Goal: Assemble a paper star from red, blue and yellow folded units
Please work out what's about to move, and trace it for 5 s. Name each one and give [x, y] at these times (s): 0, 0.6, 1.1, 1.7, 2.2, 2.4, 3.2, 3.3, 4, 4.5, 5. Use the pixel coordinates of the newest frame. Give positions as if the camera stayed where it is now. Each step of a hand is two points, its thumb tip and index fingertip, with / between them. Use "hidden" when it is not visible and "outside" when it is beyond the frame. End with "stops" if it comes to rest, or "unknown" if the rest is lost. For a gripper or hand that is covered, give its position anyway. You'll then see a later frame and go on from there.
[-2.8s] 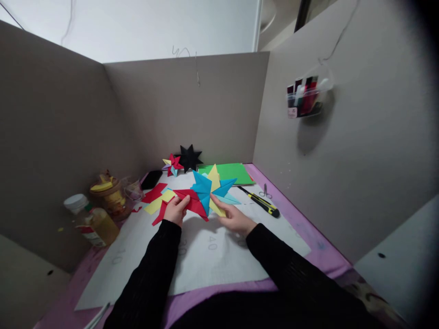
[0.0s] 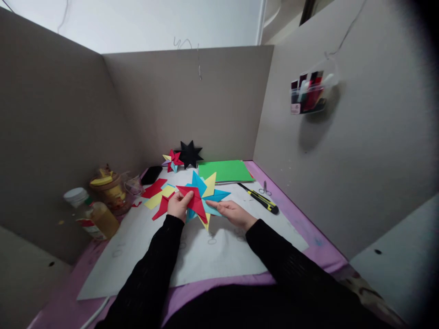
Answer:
left hand: [193, 192]/[185, 200] [198, 194]/[185, 186] [199, 197]/[194, 185] [199, 196]/[177, 178] [200, 198]/[188, 184] [201, 197]/[189, 184] [189, 191]/[183, 193] [190, 191]/[183, 196] [202, 198]/[199, 196] [199, 194]/[191, 192] [199, 194]/[192, 193]

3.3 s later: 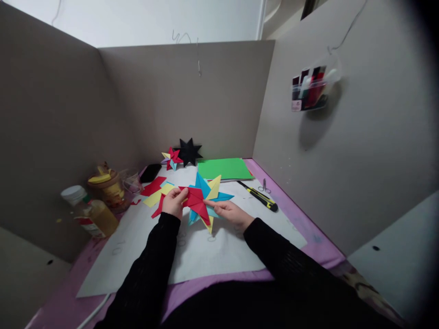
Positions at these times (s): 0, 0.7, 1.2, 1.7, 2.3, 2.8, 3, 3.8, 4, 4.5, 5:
red folded paper unit: [196, 200] [197, 202] [196, 202] [196, 203] [197, 203] [199, 198] [198, 200] [190, 203] [192, 204] [204, 214] [206, 213]
blue and yellow paper star: [206, 199] [207, 200] [205, 198] [205, 201] [206, 200] [209, 197] [208, 198] [198, 199] [201, 202] [213, 211] [213, 210]
left hand: [189, 189]/[182, 194] [201, 195]/[198, 194] [198, 192]/[190, 190] [198, 191]/[191, 191] [199, 191]/[190, 191] [190, 194]/[186, 185] [190, 194]/[186, 184] [194, 196]/[189, 194] [196, 198]/[191, 195] [209, 207]/[211, 203] [211, 205]/[212, 201]
right hand: [214, 208]/[203, 203] [215, 207]/[203, 200] [215, 205]/[205, 198] [213, 210]/[202, 202] [211, 212]/[202, 203] [217, 212]/[205, 199] [219, 213]/[204, 201] [236, 190]/[225, 177] [228, 191]/[216, 187] [233, 212]/[214, 184] [232, 210]/[214, 185]

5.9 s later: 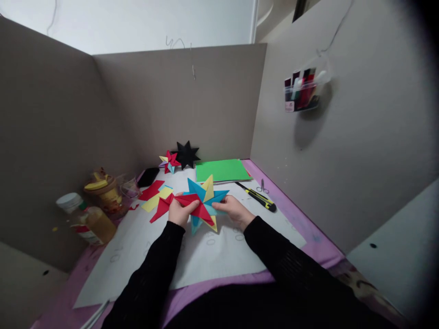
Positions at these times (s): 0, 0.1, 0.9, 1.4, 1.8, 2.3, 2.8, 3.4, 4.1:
left hand: [199, 201]/[190, 196] [194, 198]/[189, 197] [200, 203]/[190, 197] [190, 200]/[181, 188] [187, 200]/[188, 195] [186, 200]/[189, 200] [188, 203]/[190, 199] [189, 202]/[188, 197] [183, 197]/[180, 195]
right hand: [212, 205]/[209, 199] [218, 196]/[215, 195] [213, 226]/[202, 207] [219, 219]/[202, 205] [220, 221]/[201, 207] stops

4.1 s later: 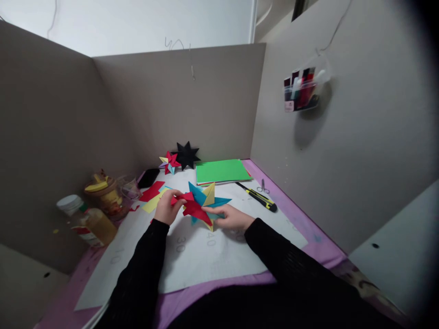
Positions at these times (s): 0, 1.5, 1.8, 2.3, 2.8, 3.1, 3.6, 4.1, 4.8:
left hand: [183, 198]/[180, 196] [183, 202]/[185, 200] [181, 199]/[184, 200] [183, 199]/[184, 204] [189, 203]/[188, 202] [185, 200]/[187, 199] [181, 198]/[178, 194] [181, 198]/[177, 198] [180, 197]/[178, 198]

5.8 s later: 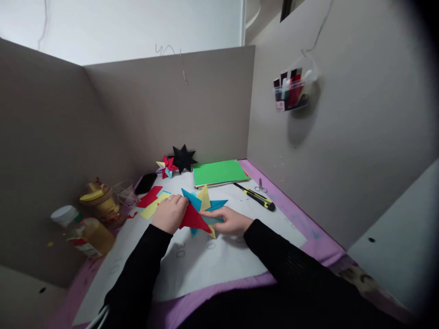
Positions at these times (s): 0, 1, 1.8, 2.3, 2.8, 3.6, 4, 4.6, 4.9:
red folded paper unit: [193, 218] [193, 209] stops
left hand: [186, 204]/[184, 206] [180, 195]/[176, 196] [181, 196]/[177, 197] [196, 203]/[196, 206] [192, 203]/[189, 199] [174, 197]/[172, 195] [197, 208]/[196, 208] [197, 208]/[195, 207] [174, 198]/[173, 197]

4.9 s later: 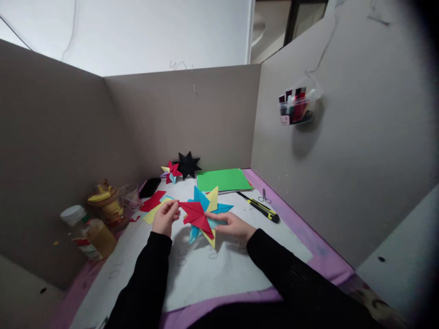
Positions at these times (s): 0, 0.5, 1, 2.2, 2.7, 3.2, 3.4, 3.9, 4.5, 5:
red folded paper unit: [196, 216] [195, 217] [195, 219] [190, 225] [196, 223] [202, 227] [202, 227] [192, 216] [193, 220] [198, 223]
blue and yellow paper star: [207, 213] [206, 214] [206, 216] [201, 227] [206, 222] [211, 226] [211, 226] [200, 213] [202, 217] [208, 224]
left hand: [180, 203]/[178, 202] [181, 204]/[179, 208] [198, 213]/[198, 214] [195, 223]/[193, 221] [201, 218]/[202, 216] [206, 221]/[208, 219] [207, 221]/[209, 219] [195, 210]/[194, 211] [199, 215]/[198, 215] [206, 222]/[204, 219]
right hand: [214, 231]/[205, 214] [213, 232]/[204, 216] [214, 234]/[204, 216] [226, 223]/[214, 230] [226, 231]/[215, 194] [232, 230]/[214, 202] [231, 229]/[214, 201] [215, 214]/[212, 209] [222, 207]/[224, 188] [220, 204]/[221, 207]

